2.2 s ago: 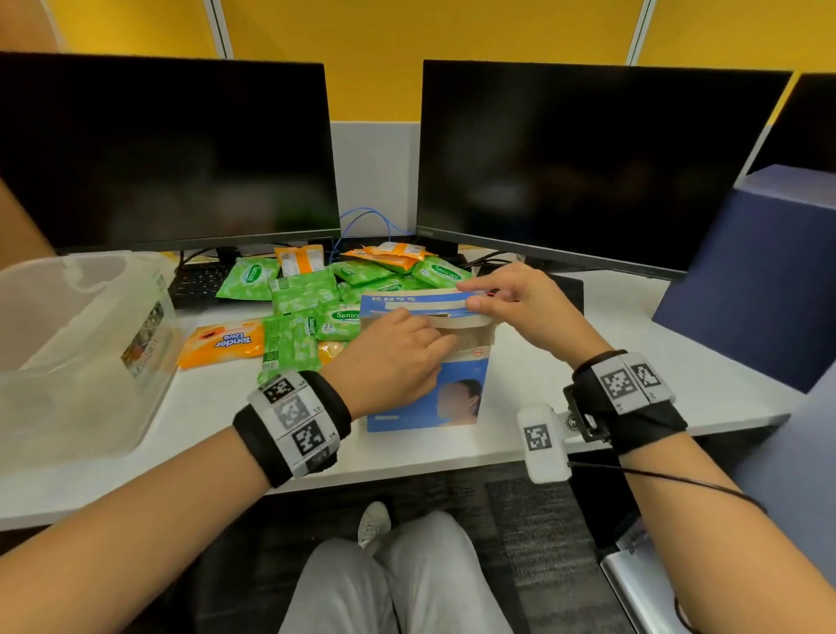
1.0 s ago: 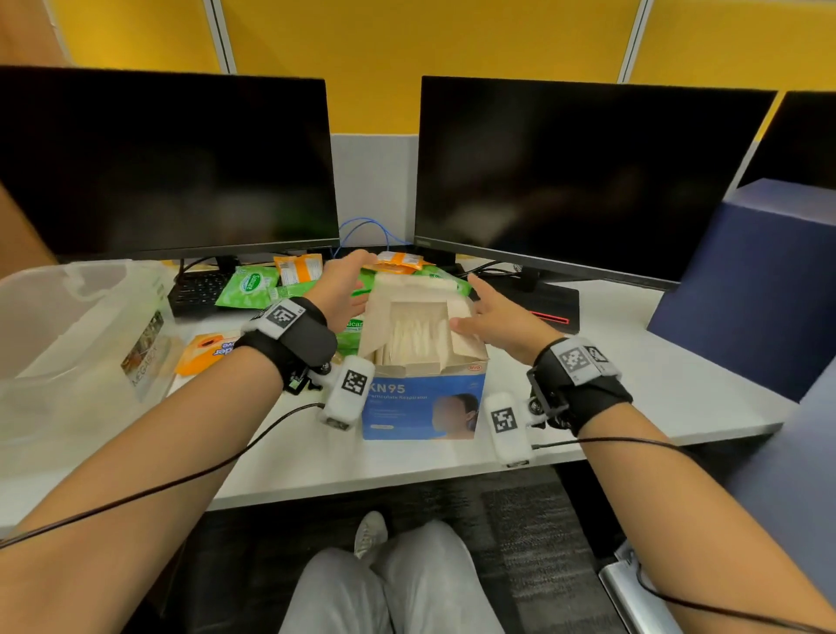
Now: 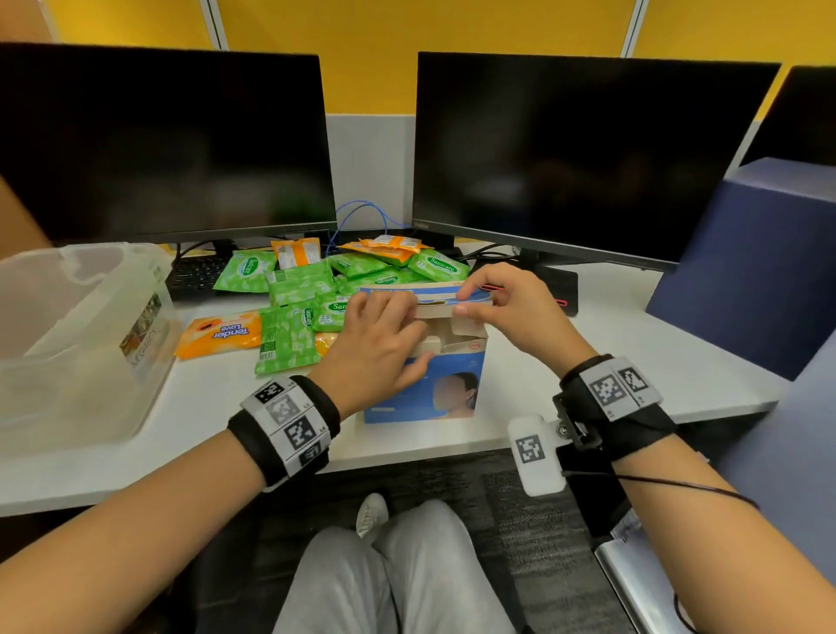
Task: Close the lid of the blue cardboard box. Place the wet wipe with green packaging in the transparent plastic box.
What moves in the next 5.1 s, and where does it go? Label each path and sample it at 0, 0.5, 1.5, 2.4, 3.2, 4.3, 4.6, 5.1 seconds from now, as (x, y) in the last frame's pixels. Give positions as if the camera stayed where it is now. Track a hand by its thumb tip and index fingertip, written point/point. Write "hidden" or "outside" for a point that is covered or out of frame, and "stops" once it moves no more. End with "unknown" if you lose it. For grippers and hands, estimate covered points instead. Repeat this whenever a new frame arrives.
blue KN95 cardboard box: (425, 356) (425, 355) (423, 356) (421, 353) (497, 349) (448, 335) stops
green wet wipe pack: (286, 339) (286, 339) (286, 339) (286, 339) (286, 339) (275, 321) (234, 306) (116, 319)
green wet wipe pack: (333, 314) (333, 314) (333, 314) (333, 314) (333, 314) (329, 312) (328, 319) (246, 292)
left hand: (423, 349)/(406, 336) (415, 349)/(411, 344) (402, 348)/(399, 347) (404, 345)/(412, 330) (422, 339)/(420, 302) (295, 342)/(287, 304) (257, 299)/(266, 298) (154, 291)/(143, 304)
right hand: (453, 304)/(458, 296) (454, 326)/(464, 321) (453, 348)/(447, 333) (427, 345)/(428, 339) (431, 324)/(426, 278) (329, 297)/(348, 305) (316, 324)/(350, 308) (267, 286)/(291, 296)

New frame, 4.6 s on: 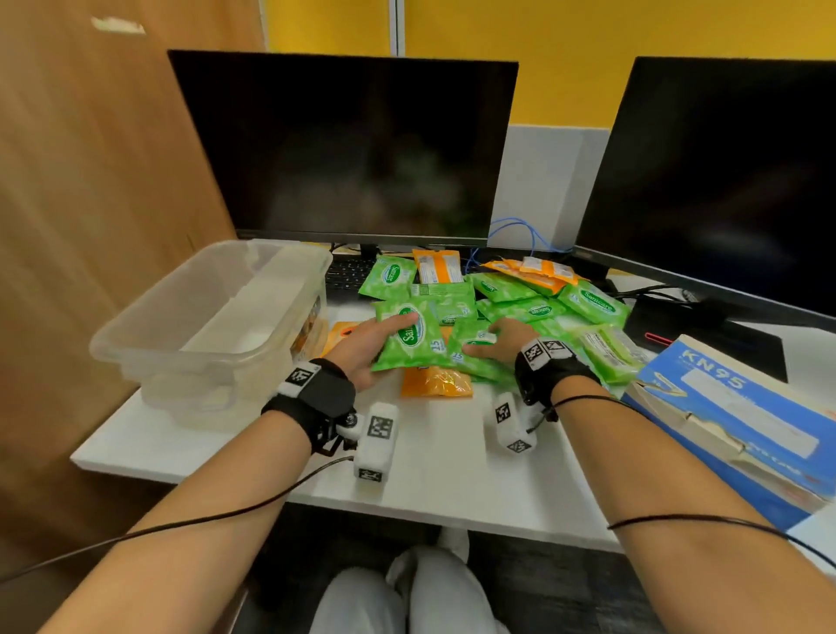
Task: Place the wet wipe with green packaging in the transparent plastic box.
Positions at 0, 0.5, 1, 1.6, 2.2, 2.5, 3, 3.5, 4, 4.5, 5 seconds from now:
green wet wipe pack: (410, 335) (307, 333) (261, 415) (183, 255) (204, 255) (207, 254) (202, 252) (208, 254) (198, 254) (241, 271) (266, 294)
green wet wipe pack: (478, 350) (420, 318) (377, 249) (287, 285) (241, 271) (246, 277) (246, 279) (249, 293) (258, 318) (278, 393) (282, 399)
left hand: (417, 322)/(425, 321) (330, 302)/(316, 312) (312, 399)/(302, 390) (146, 233)/(167, 250) (189, 242)/(229, 247) (191, 245)/(234, 251) (179, 246)/(225, 249) (180, 245)/(222, 249) (155, 250)/(193, 254) (209, 256)/(216, 260) (229, 256)/(220, 248)
right hand: (459, 350)/(492, 336) (426, 308)/(451, 323) (389, 246)/(398, 248) (310, 279)/(304, 292) (275, 318)/(251, 259) (261, 288)/(253, 279) (257, 306)/(242, 281) (257, 317)/(238, 292) (266, 320)/(299, 338) (294, 361)/(318, 362) (260, 296)/(264, 296)

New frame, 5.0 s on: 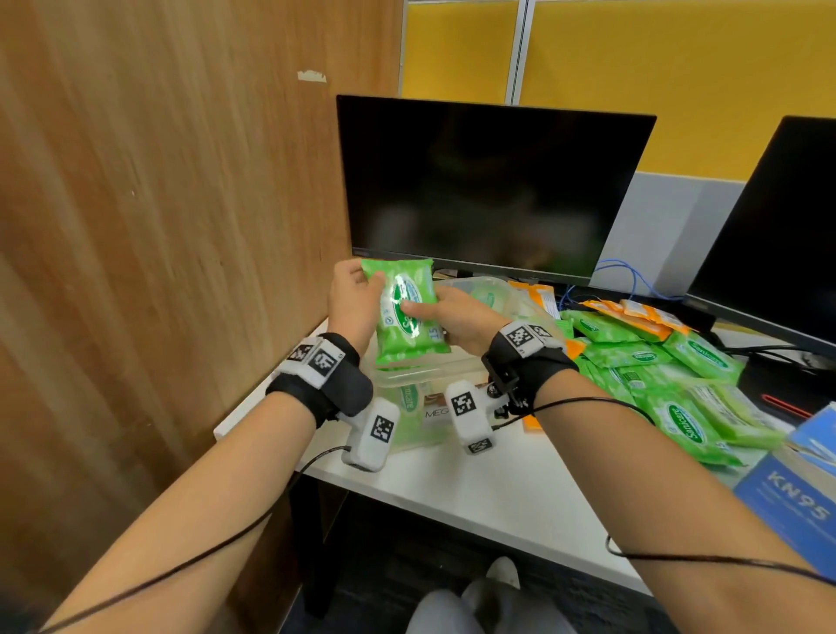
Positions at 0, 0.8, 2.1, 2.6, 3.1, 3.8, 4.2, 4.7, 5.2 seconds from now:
transparent plastic box: (438, 366) (441, 365) (466, 359) (455, 359) (458, 353) (465, 357) (478, 354) stops
green wet wipe pack: (405, 310) (409, 399) (409, 399) (409, 399) hidden hidden hidden hidden hidden
green wet wipe pack: hidden hidden (619, 308) (518, 264) (410, 365) (423, 373) stops
green wet wipe pack: (688, 426) (688, 426) (688, 426) (688, 426) (688, 426) (699, 415) (705, 409) (640, 338) (469, 302)
left hand: (380, 273)/(369, 265) (355, 326)/(376, 291) (374, 318)/(386, 278) (387, 308)/(392, 269) (390, 315)/(399, 286) (378, 322)/(393, 286) (392, 322)/(402, 277) (400, 317)/(406, 275) (410, 278)/(409, 272)
right hand: (401, 311)/(398, 311) (423, 320)/(419, 321) (630, 300)/(597, 301) (509, 265)/(500, 255) (418, 355)/(420, 340) (590, 277)/(596, 277) (637, 421)/(660, 396) (639, 285)/(624, 308) (440, 269)/(449, 298)

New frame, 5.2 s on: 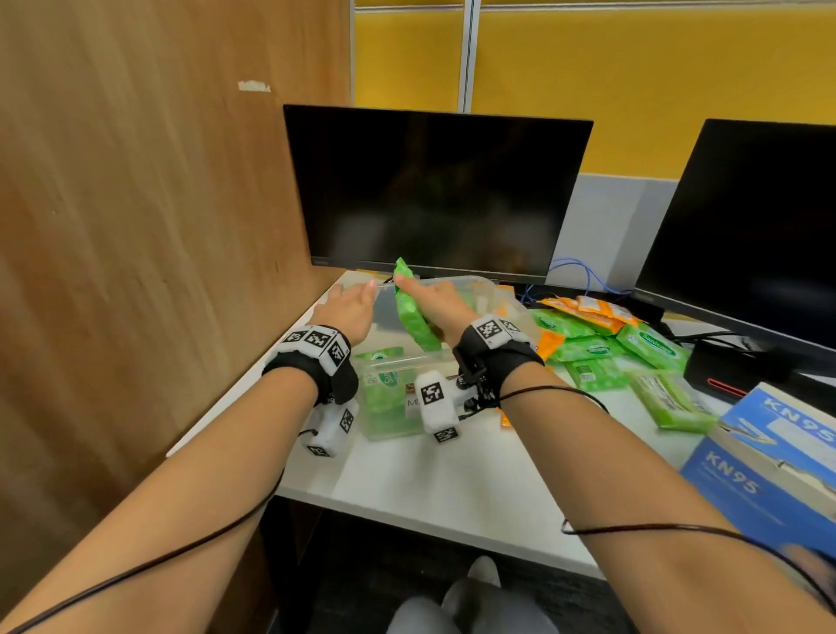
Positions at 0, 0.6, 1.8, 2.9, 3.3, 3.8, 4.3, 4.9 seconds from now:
green wet wipe pack: (414, 309) (391, 364) hidden hidden hidden hidden hidden hidden
green wet wipe pack: (598, 374) (598, 374) (573, 259) (401, 353) (397, 361) (396, 360) (393, 354) hidden
green wet wipe pack: hidden hidden hidden hidden hidden (608, 367) (556, 264) (394, 345)
left hand: (364, 286)/(364, 280) (393, 357)/(403, 348) (392, 348)/(385, 357) (421, 347)/(414, 337) (416, 342)/(414, 344) (415, 333)/(419, 325) (404, 303)/(401, 307) (399, 312)/(398, 315)
right hand: (393, 276)/(404, 304) (476, 277)/(469, 271) (589, 249)/(555, 260) (501, 276)/(497, 265) (545, 373)/(560, 363) (557, 380)/(601, 380) (583, 240)/(546, 249) (399, 350)/(398, 340)

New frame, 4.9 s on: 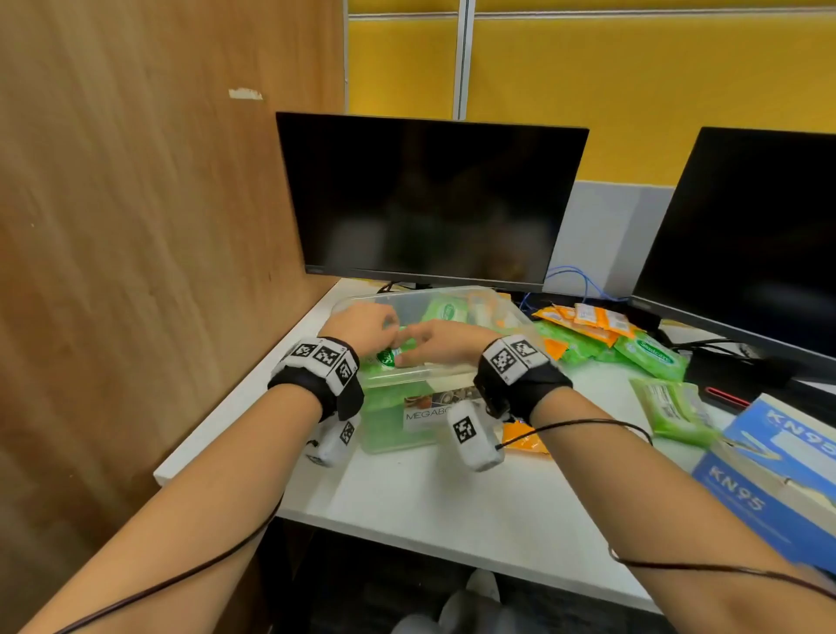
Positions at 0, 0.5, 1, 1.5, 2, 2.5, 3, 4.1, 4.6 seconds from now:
green wet wipe pack: (577, 345) (559, 341) (553, 340) (560, 284) (429, 287) (404, 344) (402, 346) (396, 346) hidden
green wet wipe pack: hidden (495, 339) (495, 339) (495, 339) (495, 339) (495, 339) (495, 339) (412, 315) (392, 335)
left hand: (395, 322)/(393, 325) (408, 341)/(415, 327) (412, 341)/(418, 322) (401, 337)/(423, 329) (392, 272)/(383, 260) (426, 326)/(419, 315) (422, 325)/(419, 327) (390, 264)/(385, 256) (408, 300)/(419, 306)
right hand: (395, 362)/(394, 351) (565, 342)/(574, 334) (550, 363)/(568, 323) (577, 278)/(560, 288) (444, 283)/(445, 269) (444, 304)/(455, 321) (533, 344)/(535, 351) (416, 318)/(418, 318) (412, 311)/(417, 327)

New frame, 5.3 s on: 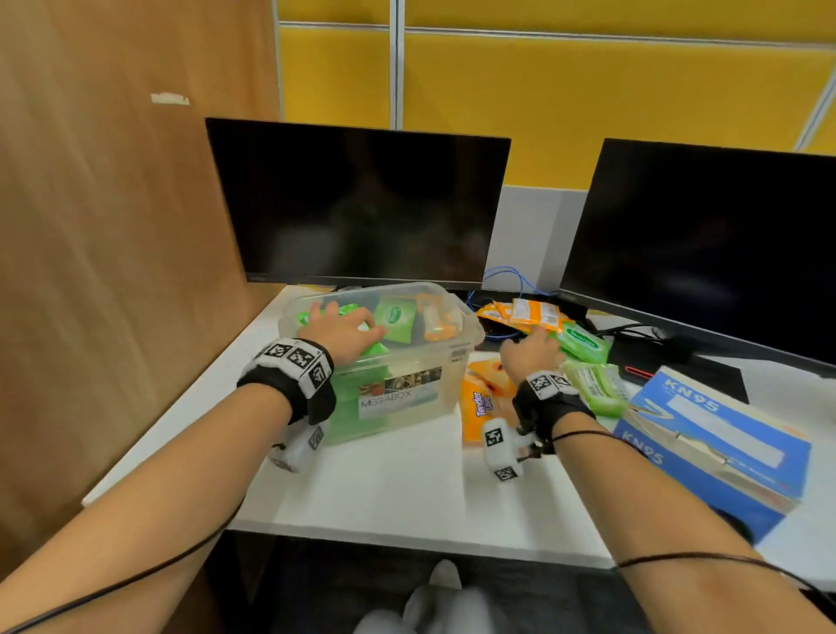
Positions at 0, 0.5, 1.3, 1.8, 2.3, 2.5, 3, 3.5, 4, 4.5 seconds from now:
green wet wipe pack: (345, 328) (345, 329) (344, 330) (338, 328) (351, 327) (355, 324) (359, 319) stops
light green wet wipe pack: (598, 388) (596, 386) (413, 318) (400, 393) (409, 394) stops
green wet wipe pack: (583, 342) (583, 342) (583, 342) (583, 342) (583, 342) hidden hidden hidden (504, 309) (490, 352)
bunch of orange wipe packs: (525, 314) (525, 314) (525, 314) (525, 314) (525, 314) (525, 314) (518, 309) (514, 308) (507, 287) (521, 319)
left hand: (379, 334)/(372, 333) (378, 332)/(377, 329) (380, 327)/(372, 309) (380, 329)/(373, 311) (380, 323)/(378, 314) (382, 319)/(380, 311) (386, 313)/(384, 304) stops
right hand: (508, 343)/(530, 331) (549, 382)/(592, 371) (416, 321)/(410, 315) (444, 360)/(417, 325) (460, 267)/(452, 267) (535, 322)/(546, 320) (519, 344)/(548, 313) (526, 338)/(536, 323) (509, 298)/(510, 313) (528, 356)/(541, 342)

